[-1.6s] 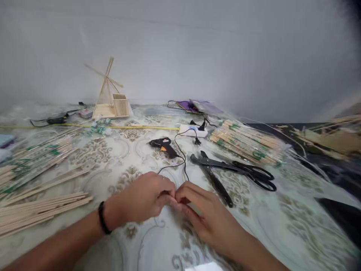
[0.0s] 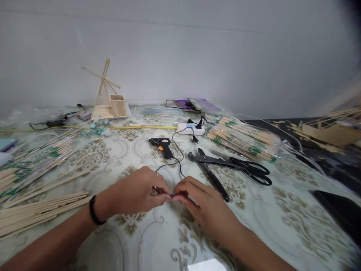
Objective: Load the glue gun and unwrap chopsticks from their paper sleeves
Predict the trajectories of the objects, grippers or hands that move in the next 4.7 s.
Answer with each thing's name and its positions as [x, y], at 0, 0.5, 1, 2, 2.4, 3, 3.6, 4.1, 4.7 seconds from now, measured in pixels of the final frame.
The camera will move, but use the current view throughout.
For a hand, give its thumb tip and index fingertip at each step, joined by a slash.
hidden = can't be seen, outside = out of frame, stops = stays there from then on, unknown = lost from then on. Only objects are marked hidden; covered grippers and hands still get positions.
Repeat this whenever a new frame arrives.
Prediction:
black hot glue gun with orange trigger: [162, 145] [162, 145] [162, 145] [162, 145] [162, 145] [161, 146] [164, 169] [156, 184] [159, 183]
left hand: [168, 197]/[170, 203] [169, 190]/[171, 194] [158, 191]/[159, 199] [116, 134]/[115, 134] [108, 143]/[108, 138] [150, 203]/[151, 201] [140, 221]/[151, 215] [141, 206]/[142, 212] [140, 206]/[144, 212]
right hand: [175, 192]/[174, 195] [174, 186]/[170, 190] [168, 194]/[165, 202] [167, 192]/[166, 196] [168, 183]/[158, 186] [159, 150]/[162, 145] [161, 183]/[165, 185] [143, 228]/[157, 209] [148, 216]/[157, 200]

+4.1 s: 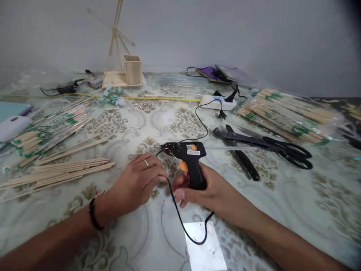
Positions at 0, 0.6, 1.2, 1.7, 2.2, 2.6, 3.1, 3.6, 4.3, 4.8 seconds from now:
black hot glue gun with orange trigger: [188, 154] [190, 153] [193, 149] [188, 185] [162, 219] [152, 227] stops
left hand: [164, 176]/[164, 181] [164, 175]/[167, 181] [147, 162]/[152, 163] [109, 178]/[118, 177] [134, 221]/[139, 195] [141, 237]/[148, 215] [141, 236]/[147, 214] [139, 229]/[145, 220] [132, 219]/[135, 226] [133, 221]/[141, 222]
right hand: [172, 194]/[182, 179] [174, 184]/[180, 171] [192, 161]/[184, 169] [189, 178]/[178, 167] [178, 194]/[158, 193] [174, 201]/[158, 199] [174, 201]/[158, 200] [172, 200]/[155, 199] [170, 203]/[155, 200] [174, 204]/[157, 201]

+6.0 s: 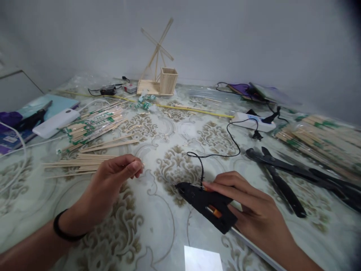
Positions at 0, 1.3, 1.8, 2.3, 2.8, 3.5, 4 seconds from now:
black hot glue gun with orange trigger: [209, 203] [216, 175] [209, 184] [209, 211] [211, 215] [211, 215] [207, 209]
left hand: [141, 163]/[140, 175] [139, 166]/[128, 187] [153, 183]/[159, 186] [164, 210]/[167, 213] [165, 213]/[168, 216] [166, 211]/[168, 214] [164, 206]/[164, 212]
right hand: [220, 192]/[203, 187] [228, 184]/[217, 199] [224, 196]/[211, 207] [216, 218]/[203, 213] [213, 222]/[201, 208] [213, 221]/[200, 207] [215, 218]/[207, 223]

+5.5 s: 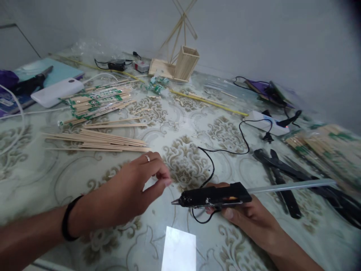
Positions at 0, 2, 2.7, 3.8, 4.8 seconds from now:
black hot glue gun with orange trigger: [213, 198] [239, 153] [238, 150] [241, 173] [228, 181]
left hand: [165, 180]/[165, 186] [185, 94]/[184, 86] unknown
right hand: [221, 208]/[207, 199] [249, 166]/[232, 176] [247, 165]/[228, 171] [228, 177]/[222, 192] [210, 183]/[198, 194]

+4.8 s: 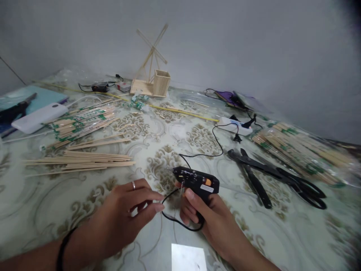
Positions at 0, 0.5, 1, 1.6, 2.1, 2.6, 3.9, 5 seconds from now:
black hot glue gun with orange trigger: [200, 184] [184, 198] [188, 198] [185, 190] [194, 215] [187, 251] [184, 265] [181, 264]
left hand: [160, 202]/[166, 207] [165, 204]/[167, 217] [168, 210]/[163, 222] [161, 200]/[164, 206] [158, 206]/[165, 216] [161, 230]/[164, 231] [159, 245]/[155, 254] [164, 250]/[152, 253]
right hand: [185, 188]/[179, 201] [169, 201]/[175, 235] [175, 206]/[182, 236] [186, 193]/[179, 211] [186, 225]/[176, 219] [193, 263]/[177, 244] [185, 265]/[167, 258] [170, 249]/[162, 245]

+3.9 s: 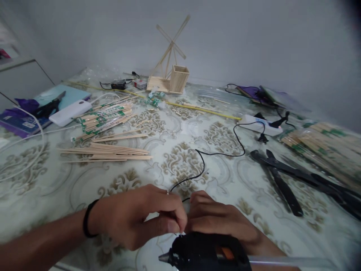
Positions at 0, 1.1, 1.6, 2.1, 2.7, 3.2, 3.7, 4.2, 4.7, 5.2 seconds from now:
black hot glue gun with orange trigger: [208, 251] [203, 251] [202, 247] [202, 240] [200, 237] [202, 239] [207, 256] [209, 204] [205, 180] [205, 184]
left hand: [182, 231]/[178, 238] [188, 235]/[175, 237] [184, 223]/[183, 240] [179, 221]/[177, 232] [175, 220]/[165, 232] [175, 223]/[165, 236] [175, 221]/[174, 241] [181, 192]/[179, 202] [178, 188]/[176, 174] [179, 191]/[184, 200]
right hand: [209, 252]/[188, 245] [190, 237]/[182, 233] [192, 237]/[180, 230] [195, 232]/[184, 226] [196, 218]/[184, 217] [199, 219]/[185, 220] [202, 236]/[187, 232] [196, 217]/[187, 212] [209, 188]/[188, 196] [215, 193]/[198, 208]

